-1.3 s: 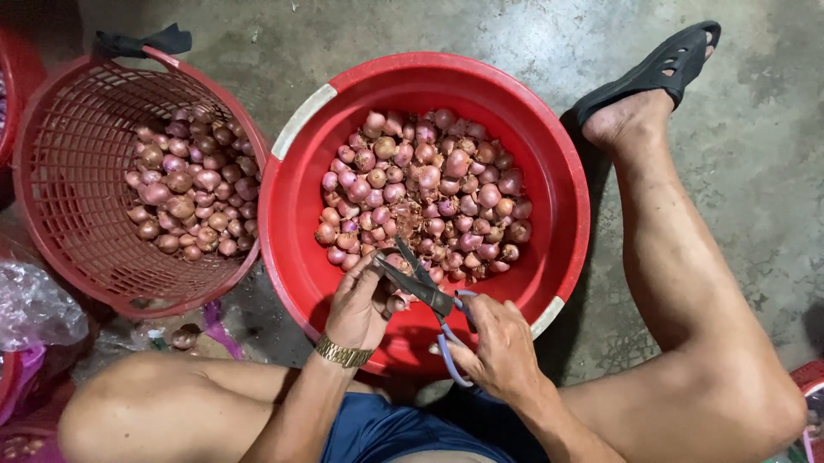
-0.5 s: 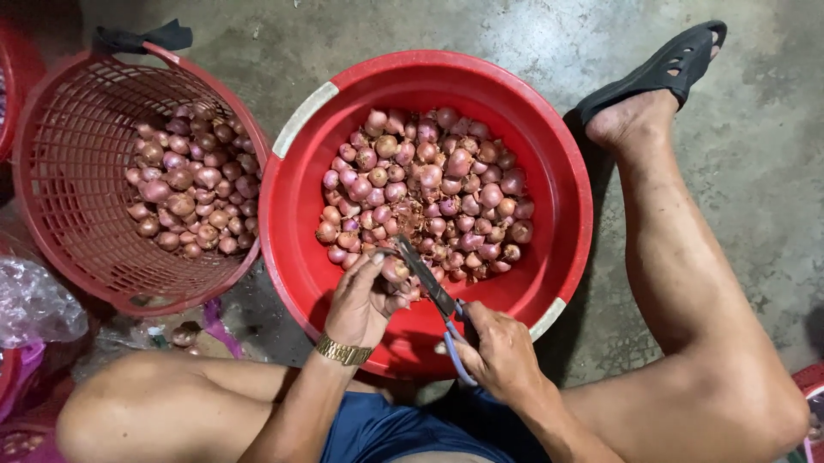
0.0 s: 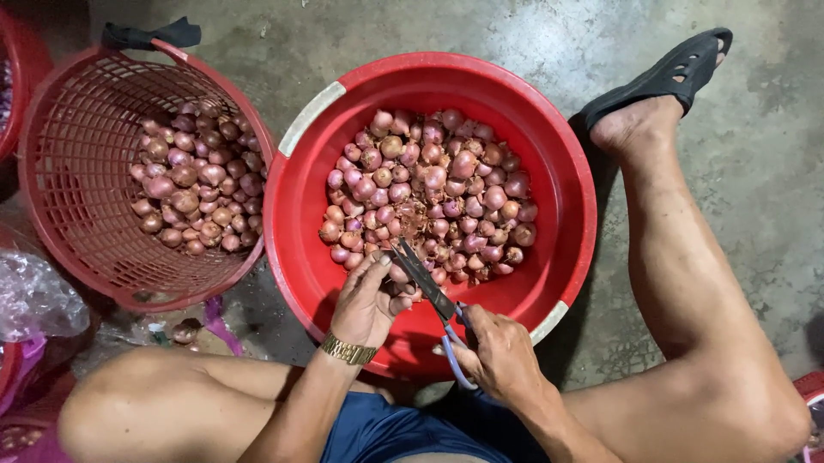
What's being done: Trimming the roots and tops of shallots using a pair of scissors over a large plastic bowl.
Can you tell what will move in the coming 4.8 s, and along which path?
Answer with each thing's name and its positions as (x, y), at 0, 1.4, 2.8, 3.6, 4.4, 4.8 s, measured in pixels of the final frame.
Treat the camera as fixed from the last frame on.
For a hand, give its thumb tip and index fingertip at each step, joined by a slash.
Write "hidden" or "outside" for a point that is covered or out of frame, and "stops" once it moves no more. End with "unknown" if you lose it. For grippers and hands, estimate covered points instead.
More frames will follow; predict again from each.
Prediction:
scissors with purple handles: (443, 307) (518, 270) (440, 302) (453, 308) stops
left hand: (382, 262)/(390, 257) (305, 240)/(345, 206) (398, 296)/(393, 255) (388, 287)/(396, 267) (384, 281)/(392, 244) (374, 263)/(376, 239)
right hand: (715, 58)/(634, 88) (713, 54)/(622, 64) (714, 55)/(646, 77) (718, 55)/(640, 90) stops

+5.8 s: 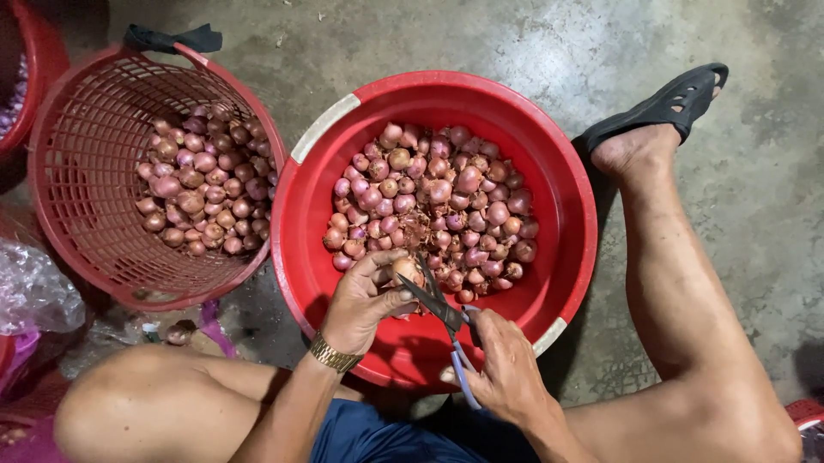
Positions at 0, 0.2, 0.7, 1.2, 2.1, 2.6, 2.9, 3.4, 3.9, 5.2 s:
scissors with purple handles: (449, 318) (448, 317) (458, 322) (454, 319) (506, 328) (545, 295) (544, 297) (502, 297) (450, 311) (453, 323)
golden-brown shallot: (406, 270) (406, 273) (409, 274) (411, 276) (340, 241) hidden hidden hidden hidden hidden
small reddish shallot: hidden hidden hidden hidden hidden hidden hidden hidden (403, 282) (416, 295)
left hand: (408, 297)/(402, 255) (407, 300)/(401, 260) (408, 299)/(406, 259) (410, 299)/(410, 254) (333, 232)/(347, 223) (471, 319)/(474, 312) (476, 313)/(466, 305) (459, 285)/(465, 263) (407, 288)/(407, 258) (414, 297)/(416, 276)
right hand: (721, 83)/(646, 111) (721, 84)/(641, 106) (720, 85)/(637, 108) (717, 84)/(638, 105) (746, 102)/(656, 142) (713, 101)/(647, 79) (734, 109)/(634, 167) (719, 96)/(664, 84) (705, 94)/(649, 77) (719, 92)/(658, 95)

